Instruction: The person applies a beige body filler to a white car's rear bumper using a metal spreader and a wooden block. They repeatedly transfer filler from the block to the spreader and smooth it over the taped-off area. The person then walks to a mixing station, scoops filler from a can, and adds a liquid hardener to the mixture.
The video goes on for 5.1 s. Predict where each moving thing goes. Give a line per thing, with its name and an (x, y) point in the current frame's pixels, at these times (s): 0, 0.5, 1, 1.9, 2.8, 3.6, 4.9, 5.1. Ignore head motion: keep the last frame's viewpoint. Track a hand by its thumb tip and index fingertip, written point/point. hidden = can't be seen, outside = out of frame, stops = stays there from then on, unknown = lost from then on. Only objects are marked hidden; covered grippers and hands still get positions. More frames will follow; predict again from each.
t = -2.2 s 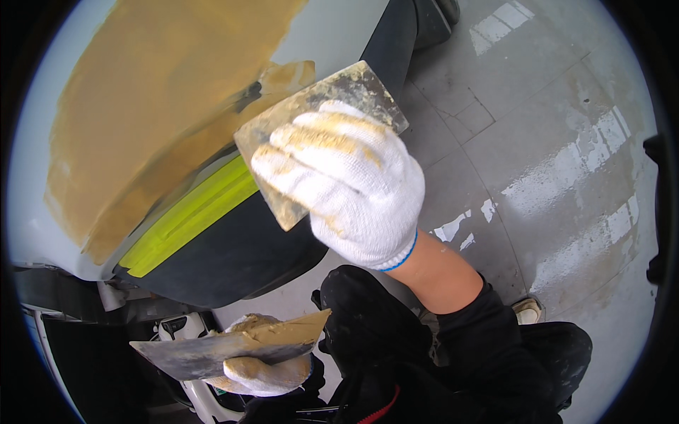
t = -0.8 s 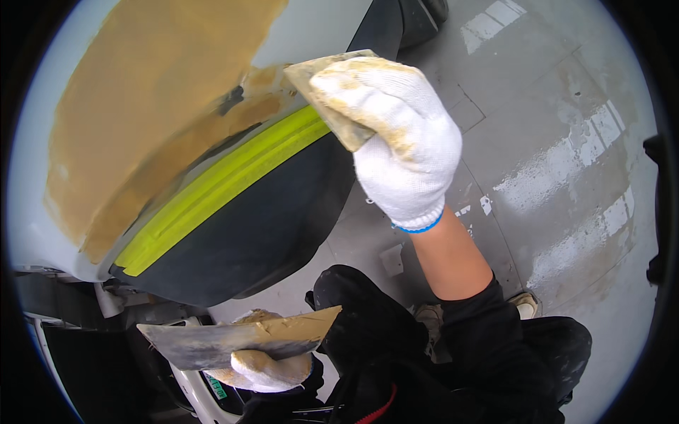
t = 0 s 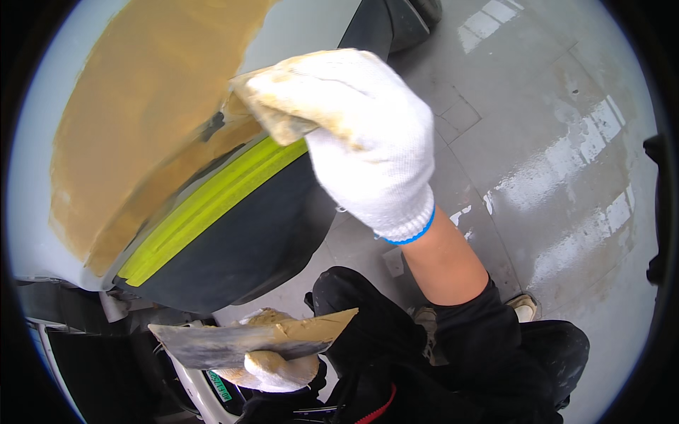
small filler-stained metal spreader: (292, 102) (317, 94) (345, 119) (446, 102) (375, 214) (335, 93) (563, 375) outside
wide metal plate with beige filler: (251, 339) (256, 341) (255, 327) (274, 303) (281, 270) (299, 290) (506, 324) (536, 356)
left hand: (238, 349)/(192, 331) (253, 346)/(201, 339) (259, 337)/(216, 320) (259, 320)/(237, 286) (253, 294)/(231, 265) (291, 306)/(250, 273) (490, 320)/(525, 273) (501, 311)/(545, 279)
right hand: (304, 112)/(275, 96) (325, 103)/(297, 90) (340, 134)/(313, 129) (482, 78)/(433, 34) (398, 258)/(336, 195) (342, 128)/(328, 78) outside/(554, 390) outside/(483, 407)

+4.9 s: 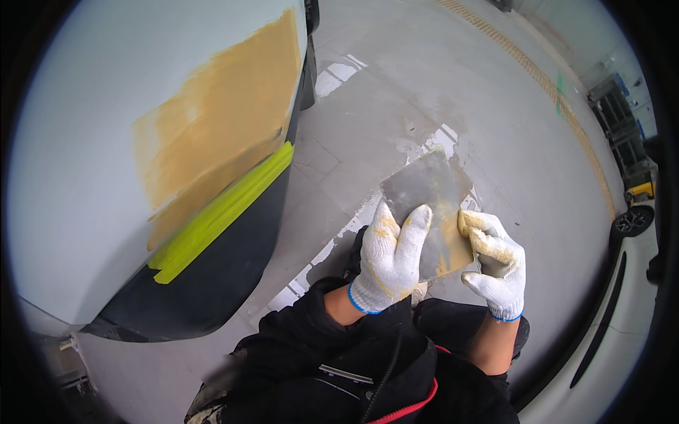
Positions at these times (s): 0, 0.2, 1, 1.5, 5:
small filler-stained metal spreader: (467, 228) (468, 283) (382, 312) (234, 269) (241, 212)
wide metal plate with beige filler: (428, 215) (448, 222) (222, 345) hidden hidden
left hand: (421, 215)/(423, 196) (423, 210)/(431, 198) (209, 386)/(150, 322) unknown
right hand: (465, 283)/(468, 234) (451, 314)/(447, 277) (376, 341)/(358, 340) (228, 297)/(199, 299) (241, 267)/(212, 234)

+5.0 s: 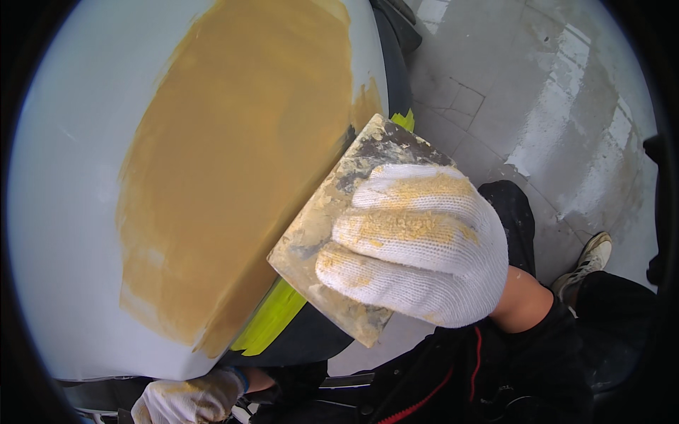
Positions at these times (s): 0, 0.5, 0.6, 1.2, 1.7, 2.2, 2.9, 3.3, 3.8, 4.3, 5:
small filler-stained metal spreader: (366, 226) (352, 221) (354, 219) (384, 186) (369, 198) (373, 200) (387, 165) (373, 170) (475, 108) (554, 374) (423, 103)
wide metal plate with beige filler: hidden hidden hidden hidden hidden hidden hidden hidden hidden (335, 358) (380, 337)
right hand: (374, 287)/(330, 266) (362, 289)/(307, 281) (364, 285)/(310, 281) (390, 225)/(352, 207) (374, 251)/(332, 244) (380, 264)/(332, 257) (398, 213)/(361, 180) (392, 217)/(343, 201) (477, 151)/(483, 117) (540, 372)/(557, 381) (447, 118)/(429, 99)

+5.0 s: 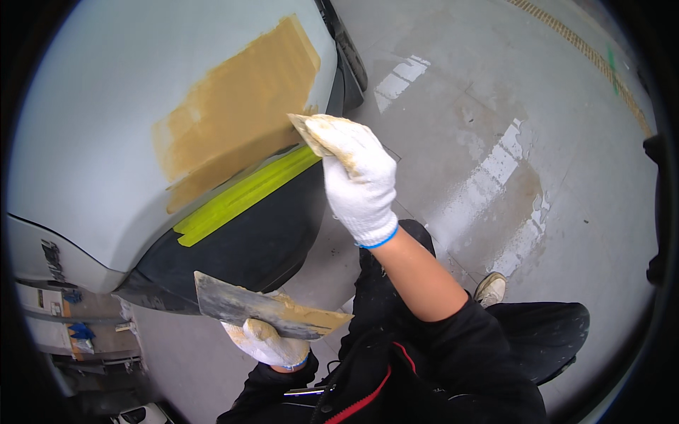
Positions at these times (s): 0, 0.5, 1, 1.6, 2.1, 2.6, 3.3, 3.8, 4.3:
small filler-stained metal spreader: (313, 135) (322, 115) (379, 228) (520, 213) (539, 154) (508, 176) (466, 202) (502, 119) (422, 71)
wide metal plate with beige filler: (265, 307) (277, 303) (295, 244) (415, 191) (450, 145) (556, 153) (404, 258) (446, 95) (398, 169)
left hand: (239, 327)/(231, 293) (250, 320)/(246, 289) (283, 250)/(263, 228) (408, 198)/(403, 164) (459, 154)/(441, 130) (550, 153)/(521, 135) (406, 271)/(377, 262) (463, 97)/(454, 86) (410, 176)/(384, 189)
right hand: (327, 148)/(314, 130) (334, 127)/(328, 115) (382, 230)/(373, 212) (523, 222)/(509, 201) (539, 177)/(534, 164) (536, 151)/(509, 138) (464, 196)/(437, 194) (477, 106)/(453, 98) (443, 82)/(428, 93)

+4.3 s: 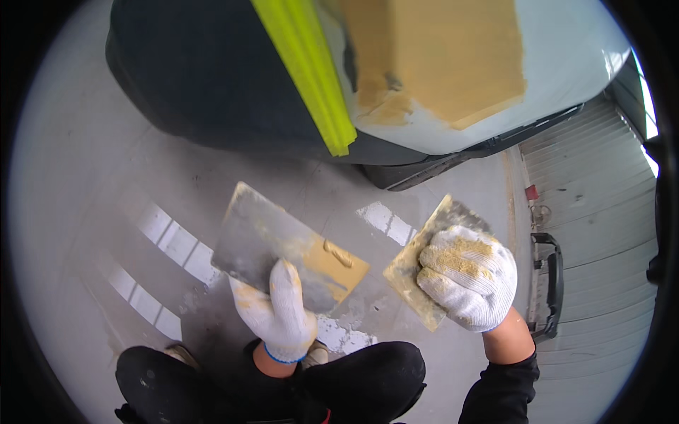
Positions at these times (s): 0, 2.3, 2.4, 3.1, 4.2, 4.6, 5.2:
small filler-stained metal spreader: (440, 262) (417, 62) (420, 63) (437, 67) (429, 41) (465, 51) (453, 25)
wide metal plate with beige filler: (286, 249) (190, 223) (189, 223) (197, 224) (200, 226) (200, 228) (205, 225)
left hand: (279, 270)/(254, 232) (206, 243)/(162, 224) (206, 242)/(161, 223) (215, 246)/(166, 225) (216, 246)/(169, 225) (218, 247)/(168, 225) (226, 246)/(172, 222)
right hand: (427, 290)/(412, 276) (431, 140)/(368, 93) (435, 141)/(371, 93) (441, 137)/(401, 93) (442, 132)/(382, 68) (474, 151)/(426, 90) (471, 117)/(403, 69)

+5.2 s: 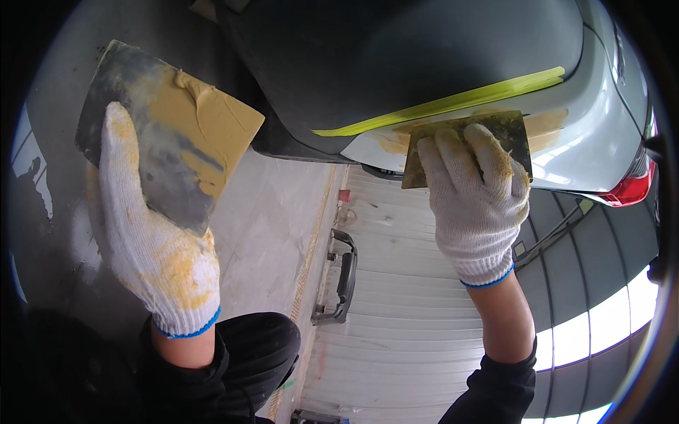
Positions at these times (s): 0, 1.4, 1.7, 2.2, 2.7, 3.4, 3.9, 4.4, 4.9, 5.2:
small filler-stained metal spreader: (468, 151) (475, 148) (475, 148) (504, 179) (495, 149) (495, 161) (524, 157) (516, 142) (530, 172) (540, 151)
wide metal plate with beige filler: (169, 135) (181, 139) (187, 143) (182, 141) (170, 135) (176, 134) (166, 129) (170, 129) (171, 129) (163, 127)
left hand: (174, 170)/(126, 112) (184, 168)/(140, 117) (193, 173)/(144, 128) (186, 174)/(149, 117) (181, 162)/(137, 118) (192, 165)/(145, 123) (186, 165)/(134, 118) (197, 165)/(139, 112) (184, 161)/(139, 109) (173, 166)/(136, 110)
right hand: (433, 179)/(432, 142) (442, 179)/(442, 139) (440, 181)/(445, 137) (475, 202)/(483, 165) (465, 175)/(466, 142) (465, 198)/(466, 166) (493, 185)/(493, 154) (484, 174)/(486, 137) (497, 195)/(502, 168) (508, 187)/(515, 148)

